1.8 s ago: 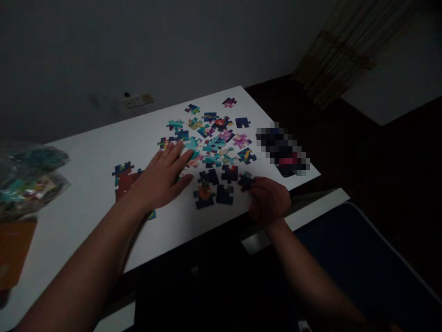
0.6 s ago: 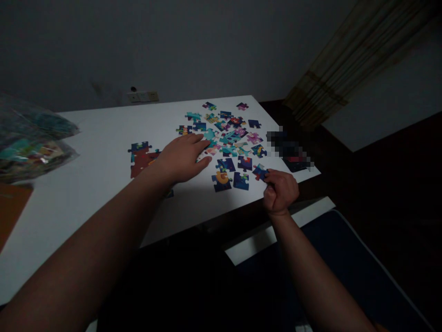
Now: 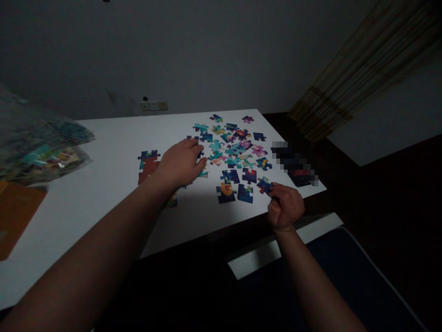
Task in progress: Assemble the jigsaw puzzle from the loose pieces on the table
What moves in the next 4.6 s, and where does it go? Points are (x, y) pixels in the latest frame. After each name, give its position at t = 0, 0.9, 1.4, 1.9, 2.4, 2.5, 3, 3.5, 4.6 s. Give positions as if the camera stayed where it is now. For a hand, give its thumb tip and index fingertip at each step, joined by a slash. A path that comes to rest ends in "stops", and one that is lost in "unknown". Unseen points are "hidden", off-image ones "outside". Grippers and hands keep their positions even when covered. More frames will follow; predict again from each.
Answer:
teal patterned puzzle piece: hidden (233, 143) (239, 134) (258, 126) (254, 134) (253, 134) (251, 136) hidden hidden
red and navy puzzle piece: (242, 134) (242, 134) (242, 134) (242, 134) (242, 134) (242, 134) (242, 134) hidden (228, 142)
left hand: (204, 158)/(202, 150) (202, 160)/(202, 151) (202, 160)/(202, 152) (202, 159)/(202, 151) (202, 159)/(201, 151) (202, 159)/(200, 150) (200, 156)/(201, 151) (178, 151)/(179, 148) (181, 151)/(182, 147)
right hand: (271, 200)/(266, 197) (235, 149)/(231, 145) (241, 130)/(236, 132) (262, 121)/(257, 122) (259, 130)/(253, 127) (258, 131)/(252, 128) (254, 133)/(252, 131) unknown

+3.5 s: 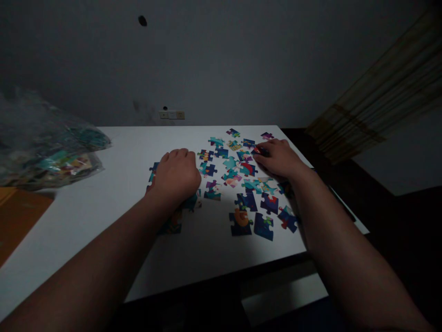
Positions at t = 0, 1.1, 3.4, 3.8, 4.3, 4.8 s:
red and navy puzzle piece: hidden (248, 161) (264, 145) (199, 171) (196, 182) (196, 182)
left hand: (192, 165)/(193, 160) (195, 166)/(196, 160) (175, 157)/(181, 153) stops

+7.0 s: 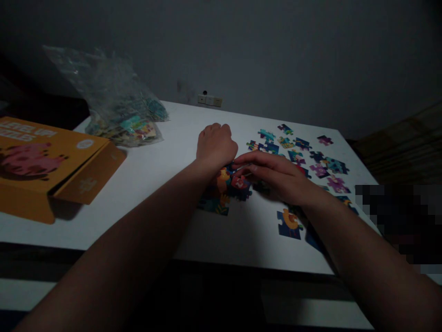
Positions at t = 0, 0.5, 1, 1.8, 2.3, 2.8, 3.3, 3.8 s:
red and navy puzzle piece: (240, 184) (240, 184) (239, 184) (242, 182) (244, 161) (241, 157) (243, 159) (195, 154)
left hand: (224, 141)/(229, 136) (224, 141)/(230, 135) (224, 141)/(229, 135) (208, 100)/(214, 110) (238, 170)/(238, 167) (235, 157)/(234, 162) (238, 166)/(234, 165) (196, 148)/(188, 153)
right hand: (244, 169)/(232, 164) (244, 171)/(231, 165) (243, 173)/(232, 167) (237, 196)/(228, 172) (244, 158)/(245, 153) (248, 156)/(243, 155) (244, 163)/(245, 158) (244, 165)/(241, 167)

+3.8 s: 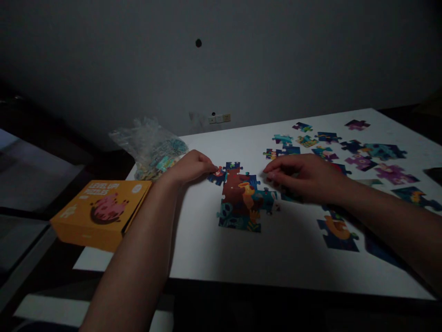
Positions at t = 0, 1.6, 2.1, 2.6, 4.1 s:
left hand: (217, 170)/(211, 175) (224, 164)/(227, 157) (230, 167)/(227, 166) (227, 158)/(225, 164) (223, 146)/(228, 160)
right hand: (265, 177)/(263, 178) (403, 83)/(399, 98) (340, 108)/(335, 126) (279, 176)/(279, 167) (279, 161)/(278, 162)

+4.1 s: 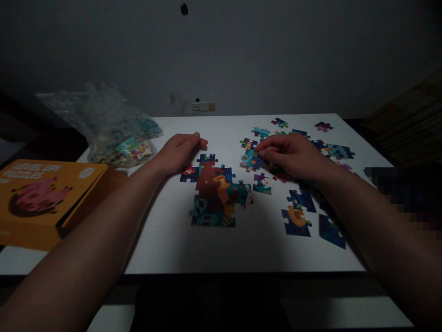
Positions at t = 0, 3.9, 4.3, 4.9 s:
teal patterned puzzle piece: (335, 151) (334, 116) (258, 160) (259, 160)
teal and dark blue puzzle piece: (251, 161) (264, 142) hidden hidden
right hand: (255, 154)/(254, 154) (311, 123)/(316, 132) (256, 151)/(270, 164) (258, 152)/(270, 167)

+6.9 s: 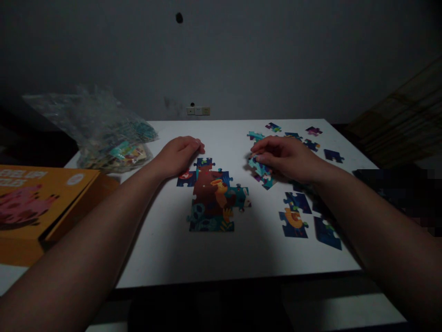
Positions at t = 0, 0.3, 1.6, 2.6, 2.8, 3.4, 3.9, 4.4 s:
teal patterned puzzle piece: (258, 164) (258, 174) (254, 177) (248, 185) (247, 187) (230, 178) (186, 218) (185, 220)
left hand: (201, 143)/(203, 155) (201, 143)/(204, 155) (201, 143)/(203, 155) (200, 143)/(204, 154) (200, 142)/(204, 154) (231, 175)/(233, 171) (183, 212)/(184, 213) (191, 228)/(191, 214)
right hand: (250, 160)/(252, 154) (250, 151)/(248, 160) (257, 182)/(242, 164) (255, 154)/(235, 157) (249, 176)/(233, 159) (241, 167)/(236, 157) (239, 171)/(236, 166) (237, 175)/(236, 171)

